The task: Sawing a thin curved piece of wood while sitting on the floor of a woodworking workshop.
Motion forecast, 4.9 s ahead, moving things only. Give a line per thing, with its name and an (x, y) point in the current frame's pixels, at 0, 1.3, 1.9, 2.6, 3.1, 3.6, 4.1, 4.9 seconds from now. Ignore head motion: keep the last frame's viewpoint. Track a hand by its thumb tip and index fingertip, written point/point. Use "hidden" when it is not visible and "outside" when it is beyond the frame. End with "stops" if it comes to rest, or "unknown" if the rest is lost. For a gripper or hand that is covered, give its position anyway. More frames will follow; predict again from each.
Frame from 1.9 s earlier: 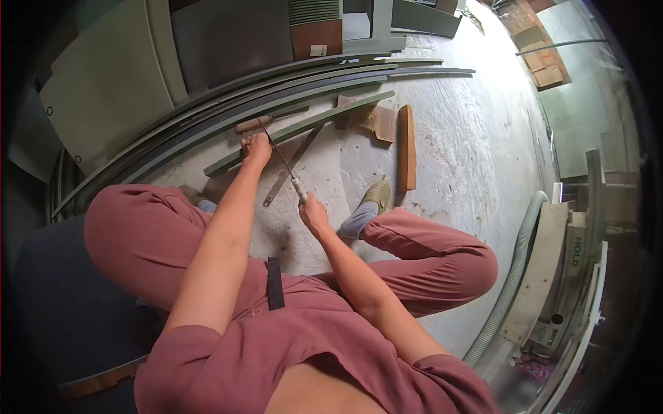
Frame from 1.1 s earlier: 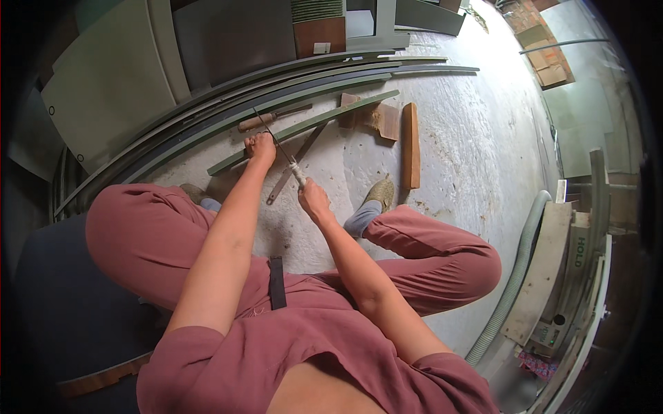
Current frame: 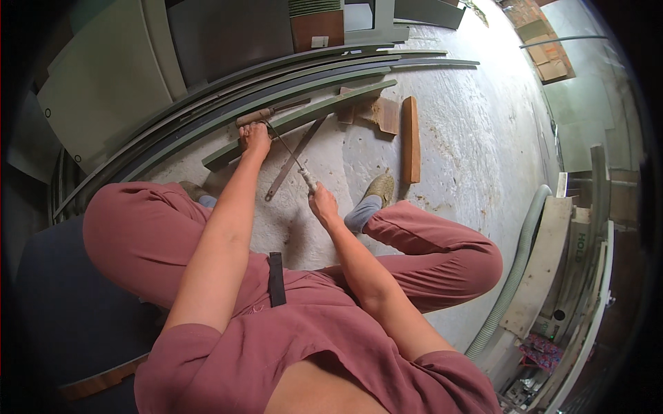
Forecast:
hand saw with white wrapped handle: (300, 169) (298, 166) (286, 150) (286, 151) (306, 175) (287, 147) (307, 172) (307, 172)
right hand: (312, 192)/(316, 190) (312, 187)/(316, 185) (300, 172)/(304, 172) (297, 172)/(302, 171) (318, 194)/(322, 191) (302, 167)/(305, 166) (320, 190)/(324, 188) (318, 193)/(322, 191)

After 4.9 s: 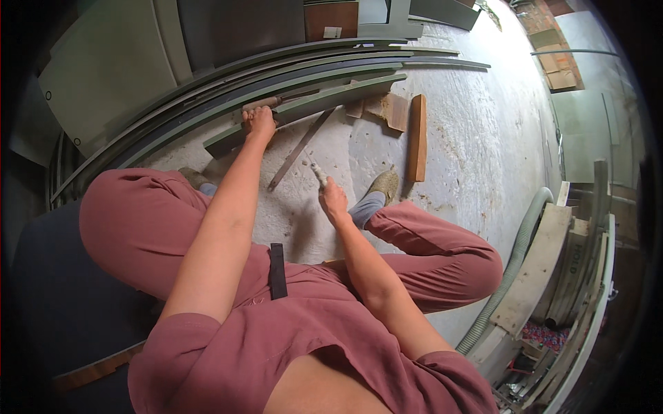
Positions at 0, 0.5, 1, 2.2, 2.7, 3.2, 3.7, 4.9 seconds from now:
hand saw with white wrapped handle: (313, 165) (300, 143) (295, 137) (320, 188) (326, 177) (331, 158) (325, 154) (318, 145)
long grey board with green edge: (305, 106) (309, 110) (311, 111) (315, 109) (307, 108) (296, 105) (289, 101) (283, 115)
left hand: (274, 124)/(267, 117) (270, 125)/(272, 127) (270, 128)/(273, 129) (277, 123)/(277, 124) (276, 125)/(270, 118) (264, 124)/(258, 115) (256, 118)/(243, 105) (264, 141)/(247, 113)
right hand: (323, 186)/(327, 185) (313, 167)/(316, 165) (305, 161)/(311, 159) (327, 198)/(330, 193) (333, 196)/(339, 189) (333, 184)/(333, 178) (322, 175)/(324, 176) (314, 166)/(318, 166)

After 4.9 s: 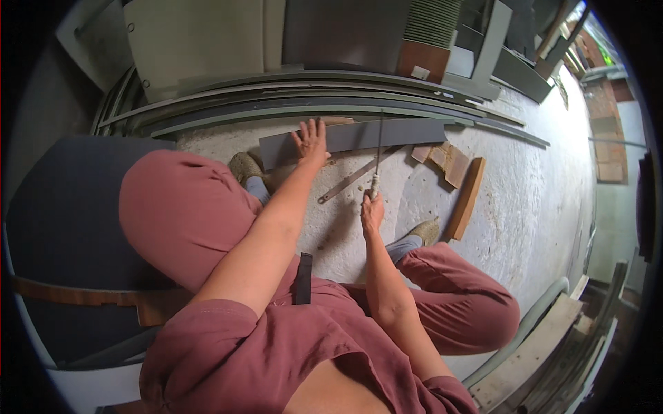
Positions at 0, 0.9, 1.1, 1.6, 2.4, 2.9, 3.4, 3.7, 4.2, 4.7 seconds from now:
hand saw with white wrapped handle: (376, 175) (363, 172) (373, 173) (373, 172) (360, 190) (363, 172) (360, 160) (365, 179) (364, 185) (363, 185)
long grey board with green edge: (352, 136) (359, 134) (357, 134) (366, 144) (367, 144) (365, 147) stops
left hand: (327, 154)/(319, 121) (312, 150)/(307, 125) (312, 148)/(305, 125) (321, 152)/(318, 143) (335, 147)/(333, 142) (335, 148)/(337, 144) stops
right hand: (366, 193)/(369, 194) (358, 193)/(365, 194) (365, 199)/(373, 199) (366, 197)/(373, 198) (357, 213)/(365, 214) (363, 198)/(370, 198) (360, 186)/(367, 187) (361, 203)/(368, 203) stops

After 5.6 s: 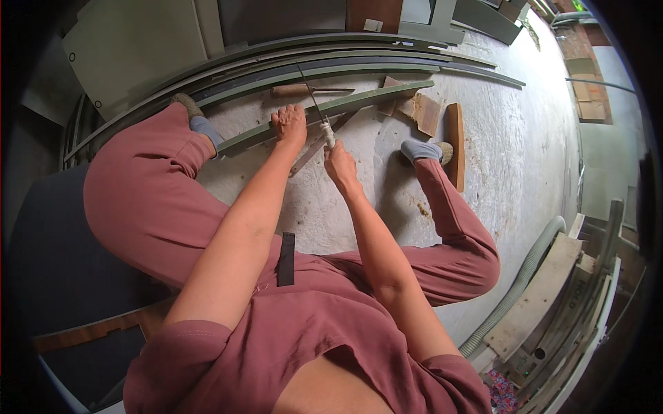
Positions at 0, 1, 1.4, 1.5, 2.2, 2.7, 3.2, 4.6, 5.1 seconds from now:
hand saw with white wrapped handle: (324, 123) (326, 133) (331, 151) (329, 145) (326, 131) (329, 144) (329, 150) (326, 130) (326, 133)
right hand: (327, 150)/(336, 150) (329, 160)/(338, 159) (333, 176)/(341, 175) (331, 171)/(340, 170) (329, 158)/(338, 159) (333, 171)/(341, 171) (333, 176)/(341, 175) (329, 157)/(337, 157) (330, 161)/(338, 162)

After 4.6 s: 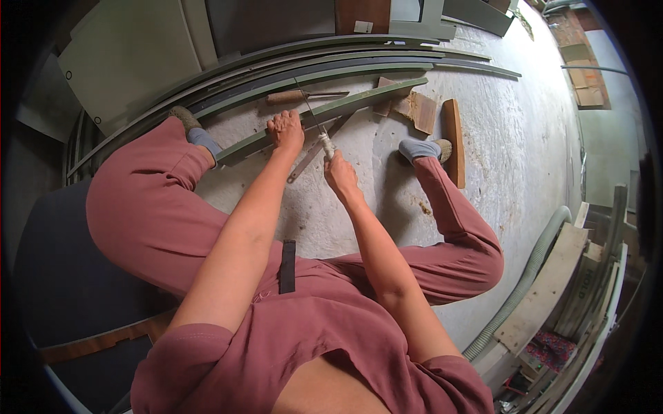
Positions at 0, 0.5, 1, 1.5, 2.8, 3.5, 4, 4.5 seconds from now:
hand saw with white wrapped handle: (322, 135) (322, 138) (326, 150) (330, 152) (322, 136) stops
right hand: (327, 162)/(335, 161) (328, 166)/(336, 165) (330, 176)/(338, 176) (332, 177)/(341, 177) (326, 162)/(335, 161) stops

